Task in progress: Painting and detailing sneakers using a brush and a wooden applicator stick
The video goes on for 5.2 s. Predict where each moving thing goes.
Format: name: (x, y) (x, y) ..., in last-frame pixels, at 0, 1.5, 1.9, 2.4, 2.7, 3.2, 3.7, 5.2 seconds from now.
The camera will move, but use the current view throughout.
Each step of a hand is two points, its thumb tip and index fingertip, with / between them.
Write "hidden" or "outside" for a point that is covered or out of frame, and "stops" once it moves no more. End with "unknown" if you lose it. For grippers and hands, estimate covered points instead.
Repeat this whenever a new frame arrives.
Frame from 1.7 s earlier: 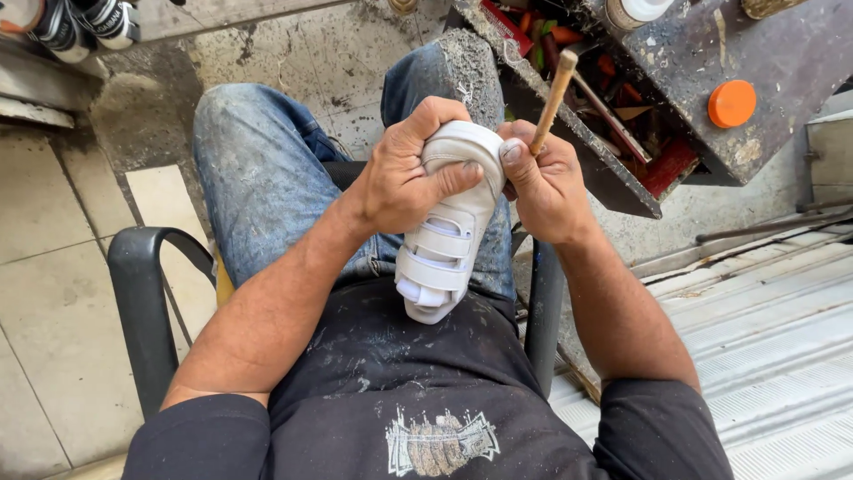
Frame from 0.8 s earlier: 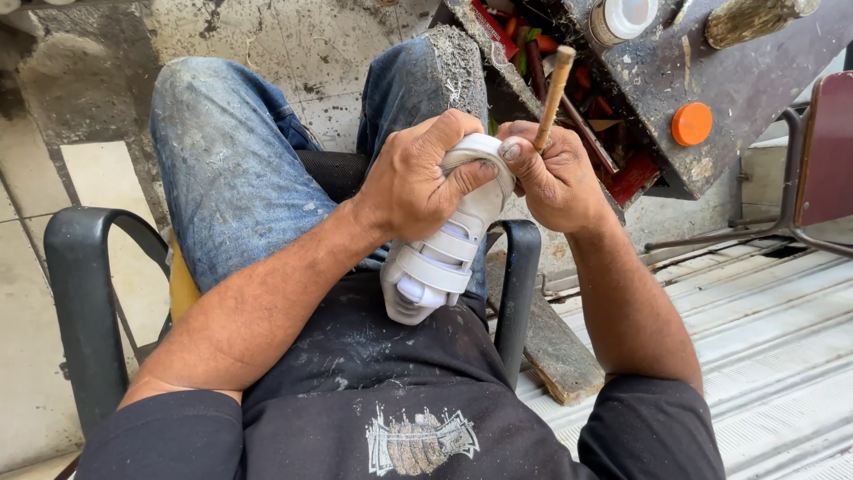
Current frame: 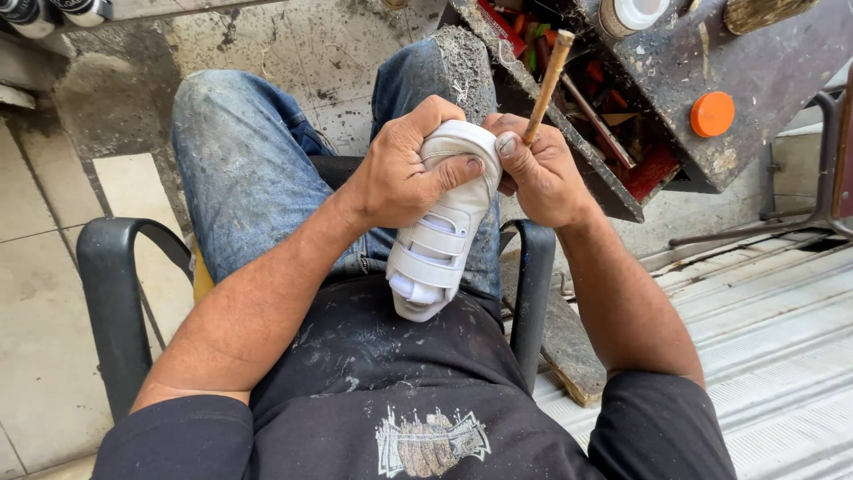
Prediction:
white sneaker with velcro straps: (441, 224) (432, 189) stops
thin wooden-handled brush: (536, 120) (570, 156) (562, 147) (566, 177) (566, 172) (553, 186) (533, 169) (593, 102)
left hand: (480, 158)/(466, 137) (433, 164)/(429, 88) (435, 163)/(429, 88) (434, 163)/(430, 88) (435, 162)/(427, 87) (453, 134)/(430, 91) (437, 144)/(430, 84) (442, 142)/(431, 83)
right hand: (500, 132)/(480, 166) (496, 126)/(504, 128) (484, 115)/(490, 124) (495, 153)/(498, 163) (493, 142)/(502, 152) (491, 145)/(503, 155) (478, 130)/(484, 133) (537, 111)/(530, 122)

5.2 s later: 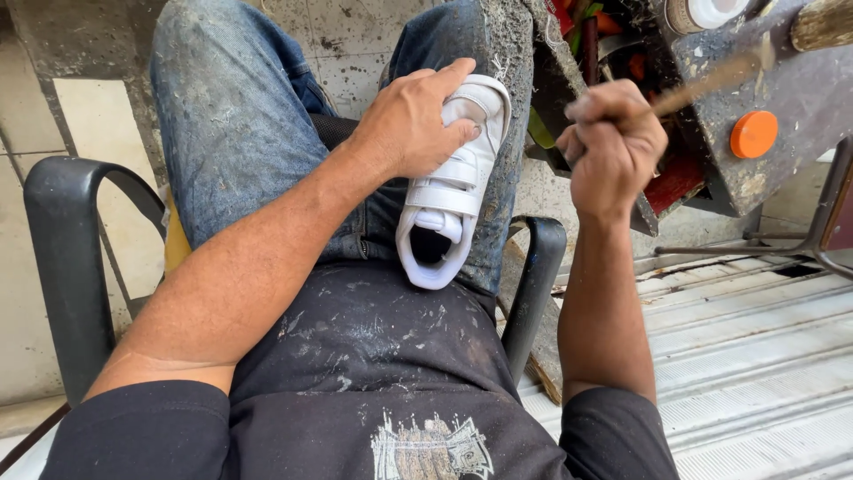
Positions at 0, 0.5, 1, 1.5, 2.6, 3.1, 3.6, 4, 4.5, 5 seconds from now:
white sneaker with velcro straps: (453, 179) (450, 179) (450, 178) (448, 180) (421, 223) (419, 226) (418, 232) (408, 220) (405, 213) (435, 212)
thin wooden-handled brush: (656, 109) (547, 95) (542, 134) (542, 136) (524, 168) (504, 185) (536, 181) (477, 176) (464, 195) (529, 152)
left hand: (472, 128)/(468, 57) (469, 128)/(466, 58) (470, 127)/(468, 57) (471, 128)/(467, 58) (460, 168)/(452, 95) (462, 169)/(450, 110) (466, 174)/(458, 121) (433, 153)/(424, 105) (409, 139)/(408, 103) (485, 149)/(477, 99)
right hand: (586, 109)/(581, 122) (507, 84)/(506, 91) (498, 125)/(514, 108) (513, 140)/(523, 57) (531, 180)/(512, 153) (504, 192)/(489, 178) (539, 183)/(523, 181) (477, 188)/(482, 199) (465, 203)/(464, 216) (533, 166)/(517, 161)

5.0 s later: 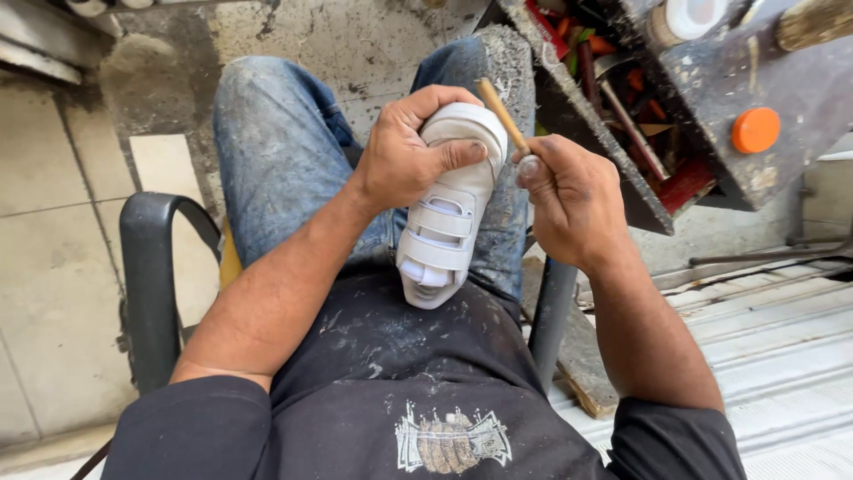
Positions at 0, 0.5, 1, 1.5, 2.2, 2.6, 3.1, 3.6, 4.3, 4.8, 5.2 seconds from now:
white sneaker with velcro straps: (448, 208) (460, 218) (460, 221) (459, 226) (451, 216) (445, 212) (448, 216) (454, 209) (412, 165) (481, 117) (478, 119)
thin wooden-handled brush: (526, 152) (535, 156) (527, 164) (534, 165) (522, 160) (510, 176) (536, 171) (564, 136) (516, 192) (593, 151) (601, 159)
left hand: (486, 151)/(478, 111) (510, 162)/(499, 129) (506, 166)/(497, 134) (508, 169)/(500, 136) (490, 161)/(482, 128) (480, 153)/(472, 119) (489, 159)/(483, 125) (492, 156)/(485, 107) (376, 85)/(387, 87) (326, 63)/(399, 51) (374, 98)/(377, 51)
right hand: (530, 163)/(517, 161) (540, 157)/(535, 182) (530, 160)/(529, 184) (541, 166)/(546, 190) (520, 163)/(515, 174) (507, 176)/(500, 194) (539, 174)/(549, 202) (570, 146)/(573, 178) (516, 218)/(462, 177) (558, 195)/(524, 141) (535, 234)/(512, 124)

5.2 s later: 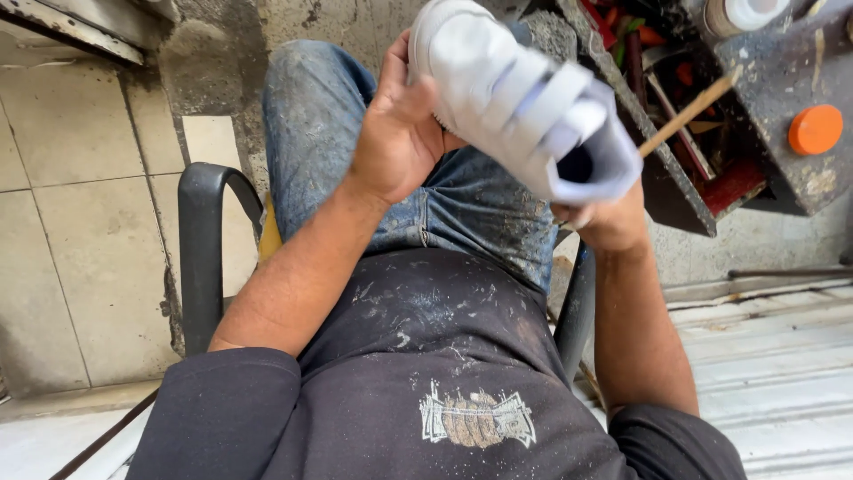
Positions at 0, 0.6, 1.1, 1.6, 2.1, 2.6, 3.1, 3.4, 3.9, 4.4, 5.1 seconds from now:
white sneaker with velcro straps: (520, 107) (501, 216) (501, 226) (486, 191) outside outside outside outside outside hidden hidden
thin wooden-handled brush: (648, 147) (631, 130) (598, 137) (623, 126) (699, 112) (509, 132) (475, 119) (467, 132) (586, 169) (655, 157) (635, 169)
pink lace-up sneaker: hidden hidden hidden hidden hidden outside outside outside outside (529, 135) (531, 145)
left hand: (425, 76)/(429, 32) (555, 193)/(544, 130) (555, 191)/(540, 140) (465, 257)/(466, 101) outside outside outside outside outside (490, 265)/(467, 279) (565, 85)/(524, 32)
right hand: (573, 218)/(557, 109) (640, 123)/(609, 127) (600, 129)/(603, 130) (628, 125)/(557, 105) (703, 107)/(596, 134) (484, 130)/(478, 111) (443, 102)/(455, 91) (436, 113)/(445, 99) (538, 138)/(550, 112) (641, 114)/(641, 103) (614, 129)/(621, 121)

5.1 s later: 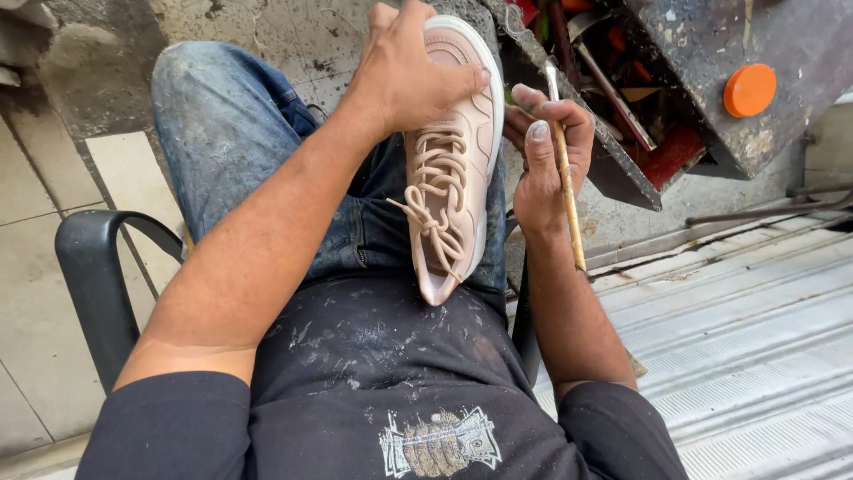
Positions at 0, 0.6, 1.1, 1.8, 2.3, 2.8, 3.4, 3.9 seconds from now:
thin wooden-handled brush: (565, 167) (580, 176) (564, 187) (698, 164) outside outside outside (671, 136)
pink lace-up sneaker: (450, 153) (455, 159) (457, 169) (445, 171) (449, 135) (452, 127) (447, 128) (445, 132)
left hand: (482, 77)/(431, 18) (482, 79)/(440, 16) (465, 136)/(448, 103) (466, 131)/(451, 25) (471, 117)/outside (467, 101)/outside (472, 104)/outside (449, 93)/outside
right hand: (537, 127)/(545, 114) (548, 138)/(561, 127) (533, 150)/(546, 138) (631, 129)/(641, 123) outside outside outside (588, 108)/(614, 104)

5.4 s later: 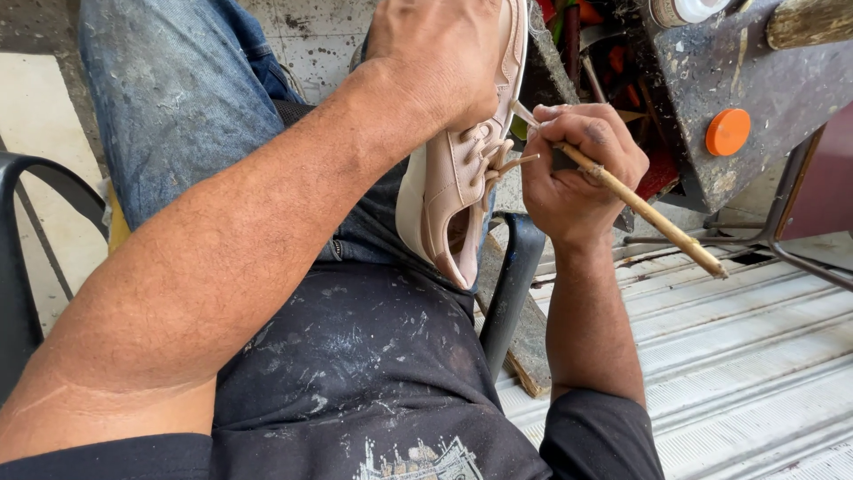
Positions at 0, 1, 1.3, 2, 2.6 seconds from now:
thin wooden-handled brush: (613, 184) (603, 179) (607, 173) (637, 153) (615, 147)
left hand: (471, 79)/(484, 35) (486, 89)/(475, 5) (495, 86)/outside (510, 52)/outside (513, 50)/outside
right hand: (542, 124)/(545, 135) (552, 109)/(553, 123) (556, 101)/(555, 116) (565, 80)/(577, 102) (557, 78)/(558, 92)

